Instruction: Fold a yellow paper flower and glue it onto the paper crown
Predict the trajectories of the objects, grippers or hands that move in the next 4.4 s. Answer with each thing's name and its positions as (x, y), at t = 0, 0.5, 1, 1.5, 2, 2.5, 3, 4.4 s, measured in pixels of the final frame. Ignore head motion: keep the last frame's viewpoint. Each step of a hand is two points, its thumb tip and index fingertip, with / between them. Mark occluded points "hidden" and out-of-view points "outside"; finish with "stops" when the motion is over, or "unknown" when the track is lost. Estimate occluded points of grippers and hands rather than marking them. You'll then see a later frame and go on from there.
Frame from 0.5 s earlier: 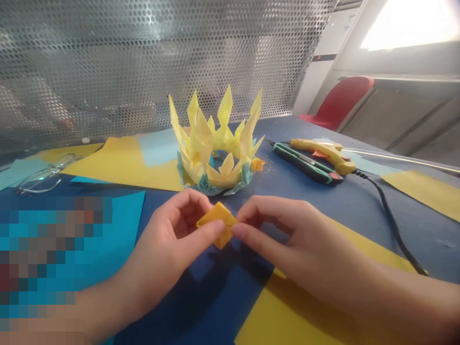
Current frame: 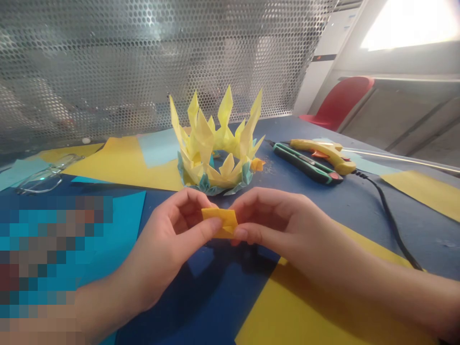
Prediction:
small folded yellow paper: (221, 222) (224, 229) (222, 225) (226, 232) (228, 239) (230, 248) (229, 242) (225, 240)
left hand: (226, 214)/(209, 215) (229, 222)/(206, 226) (238, 223)/(228, 208) (240, 231)/(238, 212) (244, 241)/(245, 222) (240, 234)/(240, 227) (234, 233)/(237, 215) (258, 220)/(232, 185)
right hand: (226, 235)/(233, 226) (229, 240)/(235, 245) (229, 226)/(237, 216) (248, 228)/(241, 240) (267, 243)/(239, 266) (252, 240)/(244, 257) (229, 235)/(243, 243) (236, 232)/(218, 235)

